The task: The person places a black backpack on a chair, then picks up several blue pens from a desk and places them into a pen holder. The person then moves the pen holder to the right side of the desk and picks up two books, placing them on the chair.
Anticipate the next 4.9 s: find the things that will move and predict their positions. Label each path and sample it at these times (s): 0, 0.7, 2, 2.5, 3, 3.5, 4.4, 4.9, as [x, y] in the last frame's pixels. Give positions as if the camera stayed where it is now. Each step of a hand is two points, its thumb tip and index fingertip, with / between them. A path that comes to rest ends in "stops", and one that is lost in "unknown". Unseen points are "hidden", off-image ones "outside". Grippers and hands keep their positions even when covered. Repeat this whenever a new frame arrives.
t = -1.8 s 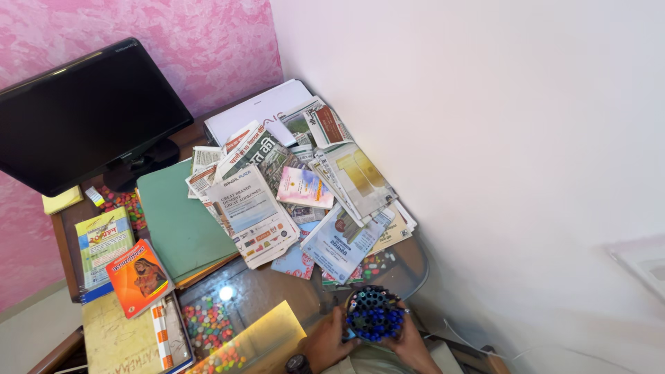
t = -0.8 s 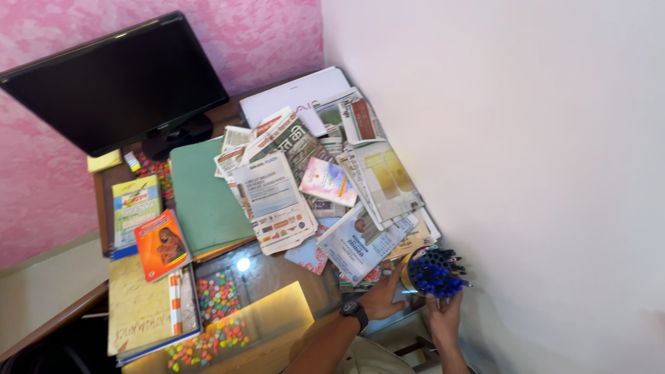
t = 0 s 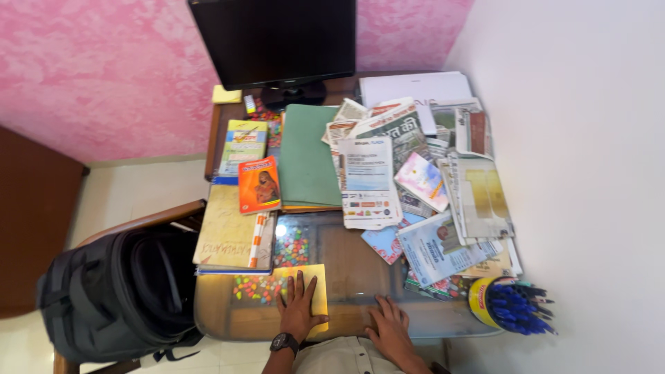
worn yellow book with orange-striped spine: [235, 229] [235, 229] [242, 224] [257, 280] [302, 318] [339, 293] outside outside
left hand: [328, 322]/[315, 277] [292, 320]/[294, 283] [248, 237]/[240, 228] [236, 312]/[238, 311] [251, 352]/[262, 333] [295, 342]/[301, 317] outside outside
right hand: [368, 332]/[370, 310] [338, 318]/[343, 274] [334, 316]/[338, 269] [320, 321]/[328, 290] [351, 294]/[315, 304] [350, 319]/[354, 288] outside outside

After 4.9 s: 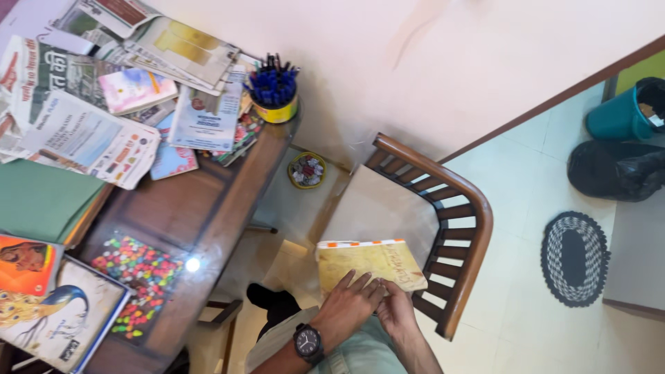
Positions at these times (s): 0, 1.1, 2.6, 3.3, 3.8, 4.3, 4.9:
worn yellow book with orange-striped spine: [369, 265] [386, 205] stops
peacock cover notebook: [57, 312] [57, 312] [74, 318] [95, 303] [150, 309] [172, 305] [161, 315]
left hand: [368, 303]/[377, 287] [376, 284]/[375, 256] [78, 373]/outside [79, 347]/[88, 345] [143, 360]/[150, 349] outside outside/[93, 356]
right hand: [384, 282]/[384, 272] [397, 221]/[395, 216] [168, 327]/[164, 314] [151, 310]/[147, 302] [164, 284]/[164, 278] [153, 302]/[144, 291] [129, 309]/[108, 327]

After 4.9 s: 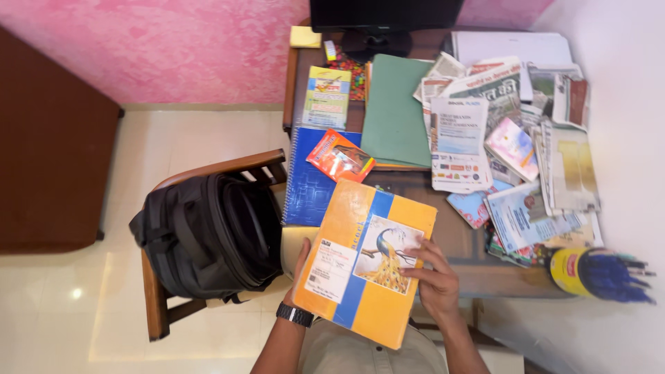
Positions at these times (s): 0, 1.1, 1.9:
peacock cover notebook: [365, 262] outside outside
left hand: [309, 240]/[342, 241] [490, 371]/[474, 371] outside
right hand: [412, 272]/[402, 269] outside/[508, 369] outside

